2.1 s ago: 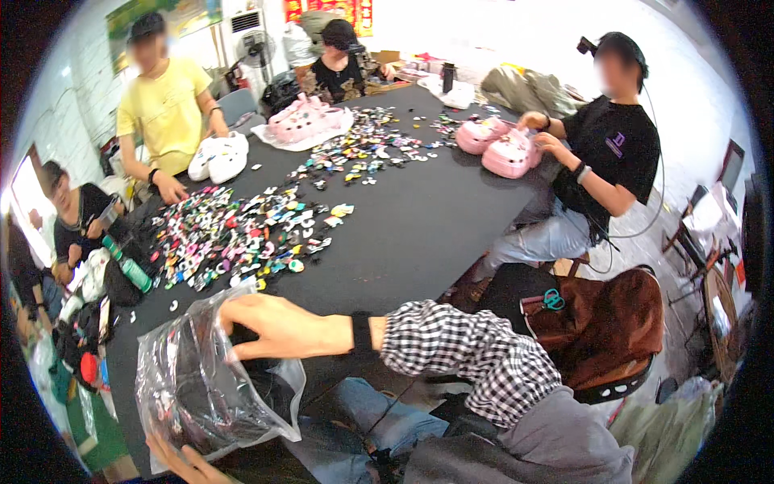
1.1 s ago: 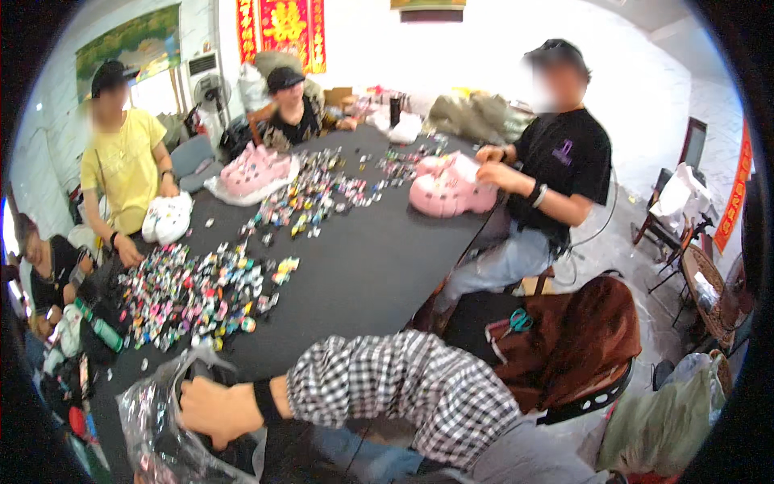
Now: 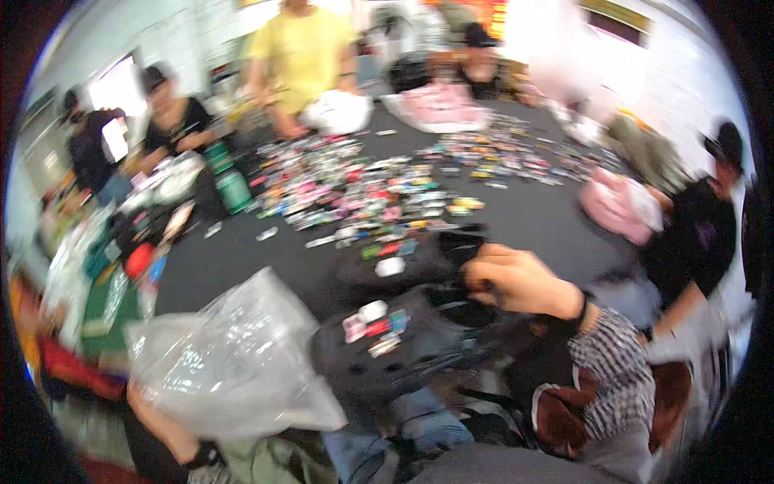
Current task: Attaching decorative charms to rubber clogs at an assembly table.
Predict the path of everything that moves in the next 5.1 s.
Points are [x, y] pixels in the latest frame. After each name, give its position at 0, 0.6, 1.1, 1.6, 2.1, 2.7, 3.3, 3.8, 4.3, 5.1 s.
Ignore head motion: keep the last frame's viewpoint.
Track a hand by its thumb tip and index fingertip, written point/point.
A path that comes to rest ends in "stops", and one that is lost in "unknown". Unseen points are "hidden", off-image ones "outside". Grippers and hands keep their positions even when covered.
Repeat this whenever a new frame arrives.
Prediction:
clear plastic bag: [236, 363] [108, 293] [145, 311] [106, 310] [125, 340] [131, 330] stops
black clog with pink charm: [399, 345] [421, 330] [421, 337] [412, 344] [403, 318] [366, 333] [298, 351] [307, 354] [309, 348] [288, 341]
black clog with green charm: [405, 264] [410, 255] [416, 255] [421, 254] [414, 253] [397, 268] [388, 307] [396, 317] [413, 315] [363, 305]
pink and white oblong charm: [353, 328] [376, 317] [378, 323] [370, 330] [370, 296] [329, 310] [281, 296] [299, 312] [294, 303] [279, 300]
left hand: [144, 393]/[135, 377] [86, 340]/[70, 323] [113, 362]/[111, 350] [142, 308]/[124, 291] [159, 392]/[136, 385] [151, 338]/[152, 325] [146, 350]/[143, 335] [327, 386]/[266, 328] [304, 380]/[268, 324] [282, 374]/[256, 319]
right hand: [482, 298]/[477, 283] [488, 295]/[490, 281] [485, 303]/[491, 284] [488, 302]/[492, 288] [484, 301]/[489, 289] [453, 338]/[458, 326] [343, 365]/[327, 337] [384, 403]/[362, 367] [461, 348]/[446, 324] [398, 342]/[389, 320]

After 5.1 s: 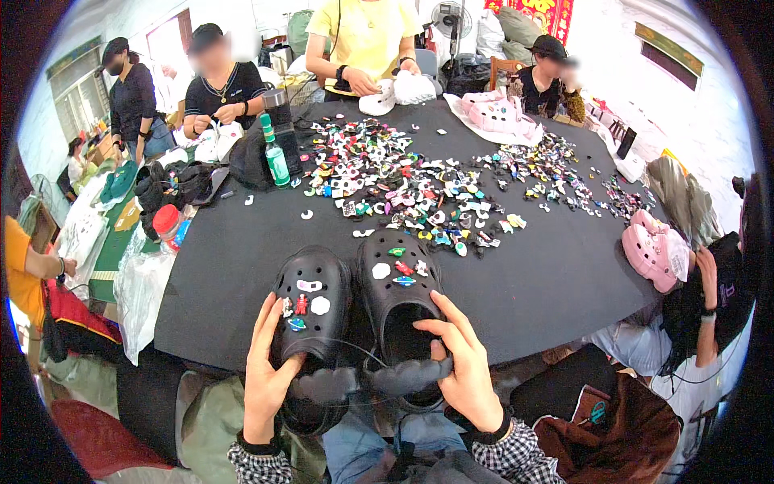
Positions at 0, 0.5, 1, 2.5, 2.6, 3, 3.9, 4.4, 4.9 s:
black clog with pink charm: [312, 329] [311, 331] [314, 323] [310, 320] [310, 320] [314, 318] [328, 328] [322, 332] [314, 338]
black clog with green charm: [402, 309] [400, 309] [400, 309] [401, 308] [401, 308] [403, 307] [416, 305] [412, 316] [405, 327]
pink and white oblong charm: [310, 286] [308, 284] [315, 281] [311, 277] [311, 278] [312, 278] [337, 287] [328, 297] [318, 301]
left hand: [298, 361]/[282, 301] [295, 359]/[281, 302] [307, 354]/[287, 298] [299, 360]/[321, 333] [299, 359]/[321, 334] [294, 342]/[305, 354] [378, 379]/[346, 350] [382, 387]/[338, 347] [376, 387]/[340, 357]
right hand: [426, 350]/[422, 326] [406, 426]/[370, 397] [332, 432]/[303, 407] [364, 414]/[350, 399] [364, 414]/[350, 399] [374, 415]/[356, 400] [404, 424]/[401, 419] [409, 443]/[407, 441] [420, 438]/[420, 432]

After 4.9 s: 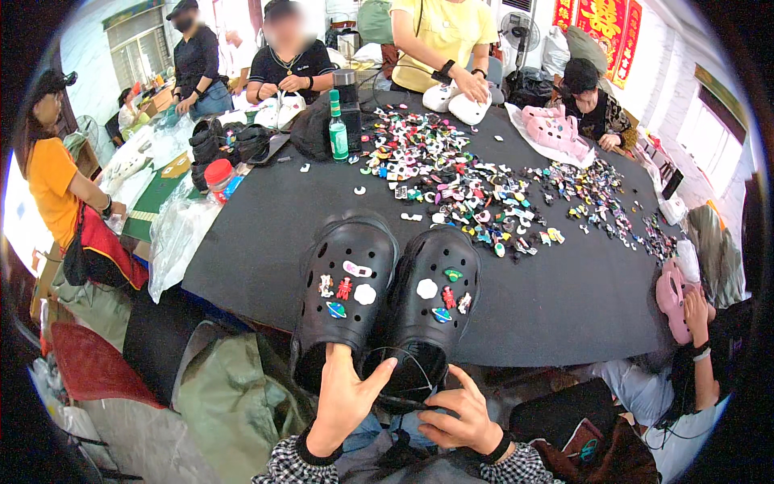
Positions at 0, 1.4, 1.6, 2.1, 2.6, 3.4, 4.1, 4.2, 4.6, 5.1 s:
black clog with green charm: [432, 312] [418, 327] stops
pink and white oblong charm: [357, 269] [362, 268] [357, 267] [358, 271] [366, 268] [360, 267] hidden hidden hidden [375, 280]
left hand: [392, 362]/[365, 326] [388, 366]/[366, 330] [391, 366]/[365, 323] [390, 362]/[370, 326] [396, 359]/[371, 332] [400, 358]/[379, 359] [397, 358]/[381, 361] [395, 359]/[380, 362] [391, 360]/[380, 358] [395, 362]/[384, 355]
right hand: [419, 425]/[421, 418] [466, 296]/[461, 263] [458, 294]/[450, 267] [447, 292]/[441, 266] [419, 280]/[403, 259] [384, 286]/[374, 269] [373, 281]/[372, 272] [375, 281]/[373, 272] [378, 286]/[375, 278] [380, 289]/[377, 284]

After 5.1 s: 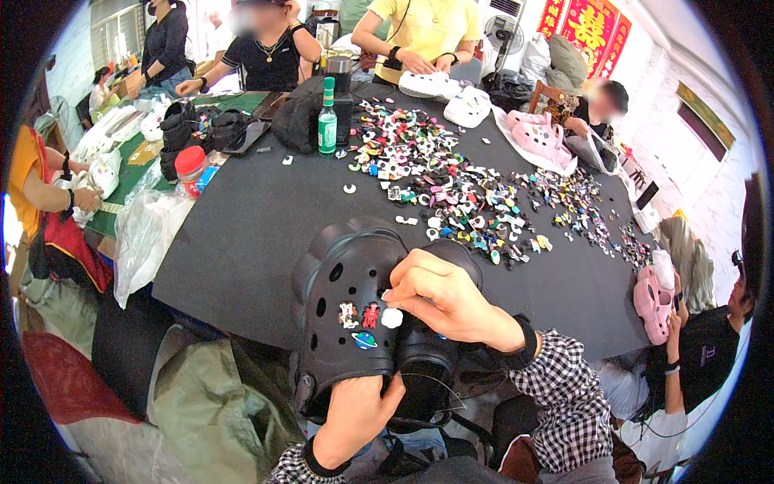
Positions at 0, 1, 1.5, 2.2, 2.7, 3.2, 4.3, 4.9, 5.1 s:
black clog with pink charm: [351, 321] [350, 321] [346, 320] [343, 315] [341, 310] [348, 292] [328, 269] [336, 273] [335, 273]
black clog with green charm: [429, 351] [429, 351] [429, 351] [429, 351] [429, 351] [437, 333] [408, 316] stops
pink and white oblong charm: [388, 295] hidden hidden [362, 283] [358, 276] [373, 260] [341, 233] [348, 233] [347, 235]
left hand: [401, 377]/[388, 370] [398, 374]/[382, 371] [395, 372]/[377, 379] [386, 374]/[368, 362] [382, 374]/[360, 360] [357, 355]/[341, 337] [331, 326]/[327, 304] [354, 333]/[346, 293] [354, 335]/[345, 296]
right hand: [392, 305]/[392, 300] [353, 299]/[394, 288] [371, 288]/[395, 289] [499, 222]/[496, 223] [470, 222]/[467, 219] [498, 221]/[494, 220] [491, 244]/[491, 238] [509, 232]/[506, 228] [510, 231]/[507, 229]

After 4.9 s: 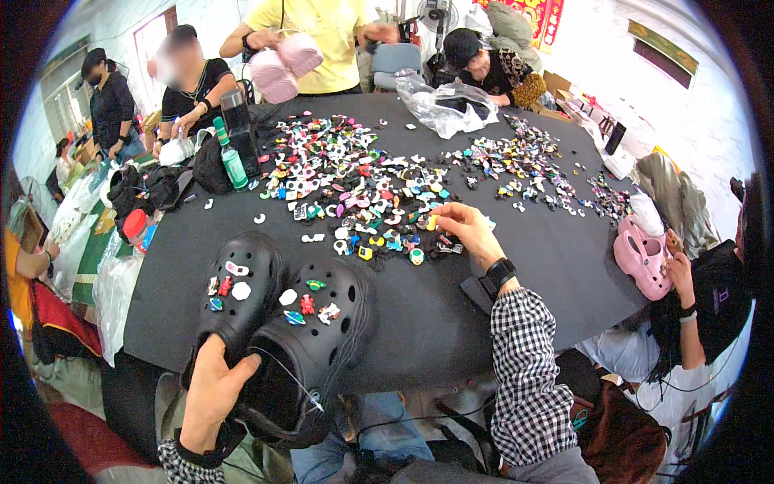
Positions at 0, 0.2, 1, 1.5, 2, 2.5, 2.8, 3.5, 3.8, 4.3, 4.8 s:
pink and white oblong charm: [237, 269] [236, 271] [232, 278] [235, 277] [225, 281] [240, 277] [244, 271] [233, 279] stops
small yellow charm: [432, 223] [427, 220] [471, 202] hidden hidden hidden hidden hidden hidden hidden hidden
round teal charm: hidden hidden hidden hidden [453, 203] [471, 201] [471, 198] hidden hidden hidden hidden
left hand: [259, 363]/[251, 325] [260, 364]/[250, 328] [261, 373]/[242, 347] [265, 371]/[243, 348] [259, 380]/[240, 342] [266, 371]/[247, 332] [264, 364]/[247, 333] [263, 372]/[242, 337] [265, 372]/[245, 347] [266, 375]/[246, 339] [266, 375]/[245, 340]
right hand: [436, 221]/[434, 217] [435, 220]/[433, 218] [476, 204]/[474, 192] [461, 220]/[457, 215] [465, 202]/[455, 196] [472, 201]/[467, 198] [467, 201]/[462, 198] [405, 228]/[396, 227] [405, 221]/[398, 214] [412, 211]/[405, 207] [406, 224]/[405, 215]

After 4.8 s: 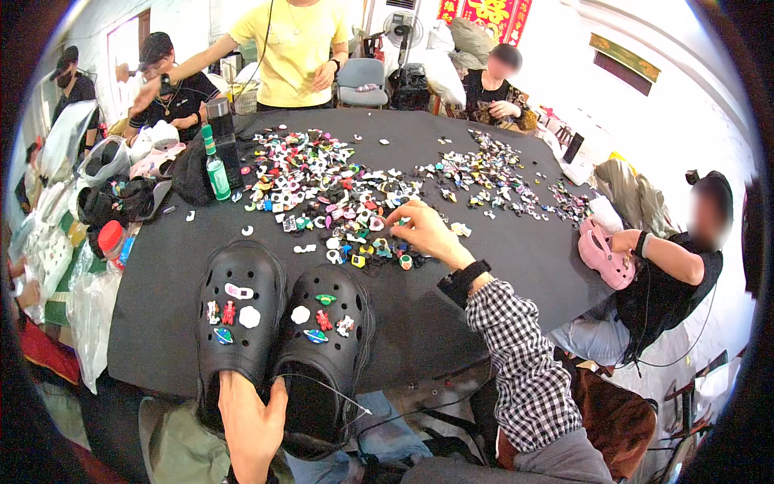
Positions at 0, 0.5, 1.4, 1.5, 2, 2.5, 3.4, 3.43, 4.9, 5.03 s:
small blue and white charm: hidden hidden hidden hidden hidden [385, 231] hidden hidden [295, 356] [272, 358]
left hand: [279, 386]/[254, 353] [279, 384]/[253, 358] [282, 384]/[257, 362] [281, 384]/[256, 361] [282, 385]/[256, 363] [277, 387]/[253, 351] [286, 374]/[260, 355] [285, 375]/[259, 356] [258, 373]/[251, 352] [261, 376]/[254, 358]
right hand: [394, 232]/[392, 224] [403, 230]/[398, 225] [377, 237]/[376, 233] [381, 231]/[381, 228] [368, 247]/[375, 236] [385, 231]/[383, 229] [349, 415]/[320, 408] [347, 406]/[320, 397] [303, 360]/[294, 343] [282, 364]/[275, 347]

